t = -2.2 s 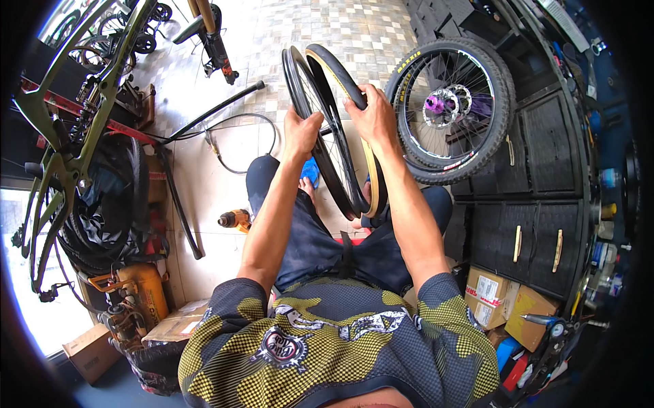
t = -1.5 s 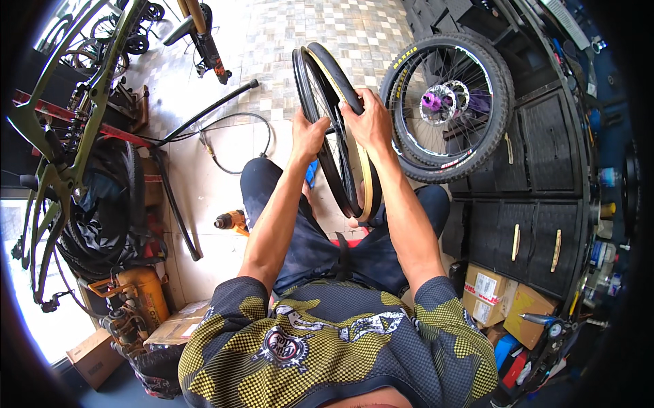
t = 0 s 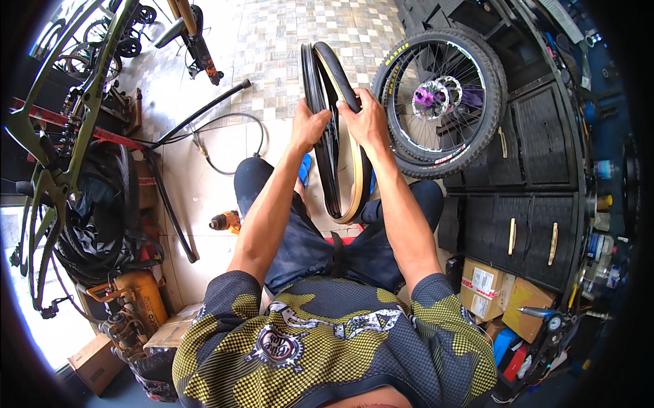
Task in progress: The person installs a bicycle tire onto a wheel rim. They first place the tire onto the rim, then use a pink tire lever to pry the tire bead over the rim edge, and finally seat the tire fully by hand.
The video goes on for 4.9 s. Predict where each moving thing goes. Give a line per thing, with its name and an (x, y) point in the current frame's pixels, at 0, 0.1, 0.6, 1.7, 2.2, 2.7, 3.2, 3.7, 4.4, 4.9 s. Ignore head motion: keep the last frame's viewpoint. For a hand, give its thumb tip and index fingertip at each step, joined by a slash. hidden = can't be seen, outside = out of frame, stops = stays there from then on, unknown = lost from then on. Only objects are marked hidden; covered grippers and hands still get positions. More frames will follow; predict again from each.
black spoked bicycle wheel: (322, 133) (321, 130) (326, 130) (343, 128) (340, 120) (351, 125) (356, 131) (353, 127) (345, 131) (341, 133)
black tire with tan sidewalls: (348, 131) (345, 128) (349, 128) (362, 124) (364, 113) (371, 121) (375, 127) (365, 123) (356, 127) (351, 126)
left hand: (328, 112)/(323, 106) (327, 104)/(319, 104) (334, 95)/(322, 95) (341, 80)/(335, 83) (351, 80)/(342, 77) (370, 109)/(356, 94) (387, 153)/(372, 129) (387, 173)/(371, 142) (391, 206)/(382, 166) (392, 212)/(384, 175)
right hand: (340, 103)/(353, 92) (338, 108)/(357, 92) (351, 169)/(358, 156) (360, 154)/(382, 121) (380, 131)/(385, 106) (369, 69)/(372, 72) (365, 63)/(369, 68) (353, 61)/(364, 61) (358, 68)/(368, 60) (346, 74)/(356, 57)

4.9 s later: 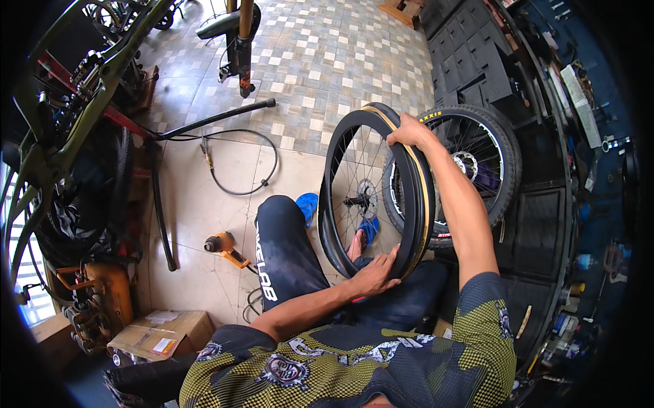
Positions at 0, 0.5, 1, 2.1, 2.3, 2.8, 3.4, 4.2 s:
black spoked bicycle wheel: (367, 198) (411, 159) (420, 234) (439, 246) (438, 249) (445, 239) (457, 238) (471, 246)
black tire with tan sidewalls: (378, 194) (427, 144) (435, 209) (453, 227) (453, 229) (461, 212) (467, 222) (482, 228)
left hand: (397, 280)/(396, 245) (277, 104)/(261, 17) (310, 229)/(338, 171) (347, 275)/(326, 200) (336, 255)/(308, 198) (338, 205)/(349, 81) (353, 190)/(351, 172) (504, 228)/(505, 183)
right hand: (387, 141)/(398, 122) (512, 221)/(530, 183) (508, 261)/(523, 233) (506, 250)/(522, 227) (507, 251)/(523, 227) (530, 252)/(545, 221) (515, 219)/(531, 181) (520, 233)/(514, 164)

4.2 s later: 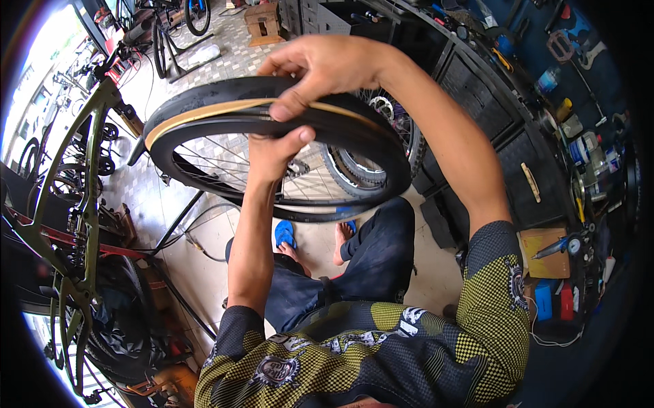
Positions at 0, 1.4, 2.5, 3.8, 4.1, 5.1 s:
black spoked bicycle wheel: (286, 163) (289, 184) (299, 187) (307, 178) stops
black tire with tan sidewalls: (280, 146) (288, 167) (303, 171) (311, 165) (314, 162) (308, 166)
left hand: (308, 129)/(297, 102) (281, 151)/(288, 141) (246, 152)/(262, 155) (259, 129)/(274, 132) (263, 130)/(279, 129) (249, 117)/(264, 122)
right hand: (279, 123)/(264, 91) (355, 192)/(339, 159) (362, 217)/(353, 181) (369, 224)/(366, 186) (369, 224)/(372, 196) (368, 225)/(361, 192)

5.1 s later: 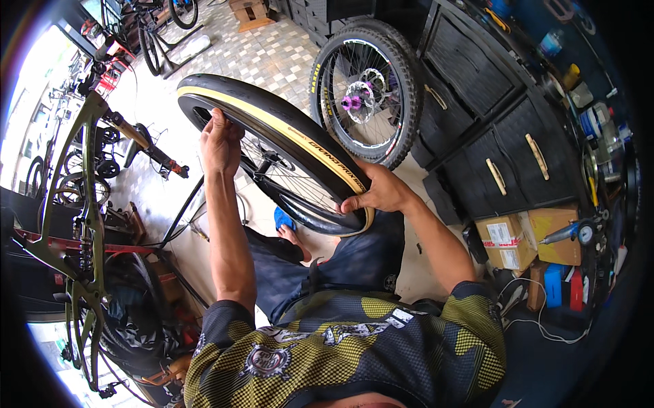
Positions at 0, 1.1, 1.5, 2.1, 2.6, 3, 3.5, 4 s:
black spoked bicycle wheel: (272, 161) (238, 163) (225, 168) (226, 174) (223, 156) stops
black tire with tan sidewalls: (276, 151) (234, 150) (217, 160) (216, 169) (215, 152) (208, 155) stops
left hand: (212, 109)/(231, 111) (133, 164)/(155, 157) (184, 216)/(156, 201) (212, 221)/(197, 217) (201, 208)/(183, 206) (163, 154)/(153, 163) (142, 132)/(139, 152) (154, 90)/(138, 117)
right hand: (344, 210)/(340, 173) (297, 115)/(318, 95) (214, 115)/(228, 79) (201, 93)/(220, 65) (187, 136)/(189, 134) (183, 114)/(185, 125) (168, 119)/(175, 124) (168, 93)/(175, 119)

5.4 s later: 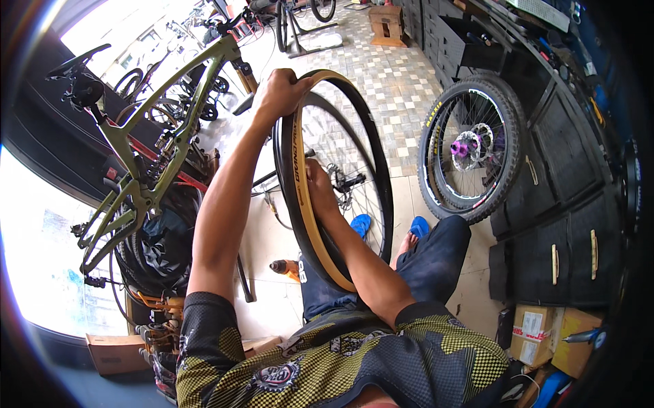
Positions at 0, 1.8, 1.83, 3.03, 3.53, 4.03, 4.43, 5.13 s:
black spoked bicycle wheel: (340, 186) (358, 172) (359, 172) (388, 160) (379, 159) (376, 163) (375, 162) (364, 150)
black tire with tan sidewalls: (332, 180) (350, 172) (351, 172) (383, 156) (374, 156) (371, 158) (368, 157) (355, 141)
left hand: (314, 80)/(295, 89) (315, 100)/(292, 106) (321, 105)/(298, 111) (342, 157)/(330, 159) (358, 96)/(329, 91) (339, 73)/(314, 80) (330, 83)/(319, 90) (277, 108)/(280, 114)
right hand: (293, 171)/(294, 164) (307, 142)/(310, 141) (312, 138)/(314, 139) (351, 133)/(357, 117) (324, 158)/(340, 132) (314, 172)/(330, 142) (302, 180)/(324, 147) (422, 59)/(454, 14)

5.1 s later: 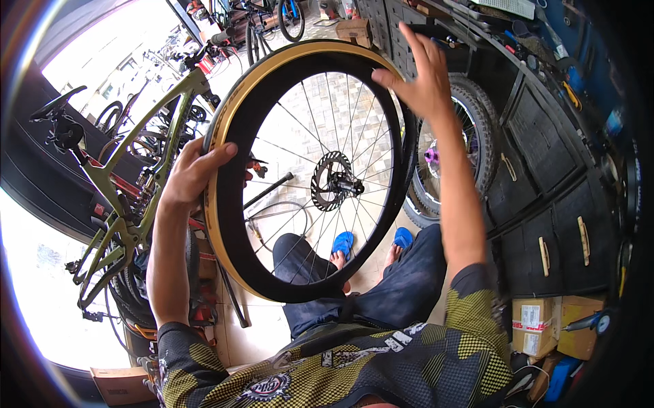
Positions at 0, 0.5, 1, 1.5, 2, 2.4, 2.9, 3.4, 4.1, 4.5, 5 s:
black spoked bicycle wheel: (322, 177) (314, 180) (303, 183) (312, 180) (284, 188) (280, 190) (294, 188) (288, 187) (293, 198) stops
black tire with tan sidewalls: (312, 170) (300, 168) (289, 169) (297, 162) (267, 174) (261, 175) (275, 173) (270, 173) (275, 182) stops
left hand: (233, 148)/(239, 152) (204, 195)/(216, 177) (195, 213)/(207, 193) (195, 197)/(203, 180) (148, 222)/(145, 199) (147, 233)/(145, 209) (161, 226)/(153, 197) (156, 242)/(152, 211) (162, 255)/(156, 222) (157, 262)/(150, 228) (160, 267)/(151, 232)
right hand: (373, 77)/(403, 25) (360, 47)/(355, 36) (349, 38)/(344, 31) (361, 21)/(349, 14) (374, 68)/(375, 50) (372, 52)/(367, 45) (389, 51)/(386, 50) (400, 87)/(397, 84) (407, 89)/(401, 89) (408, 118)/(402, 120) (406, 121)/(398, 125)

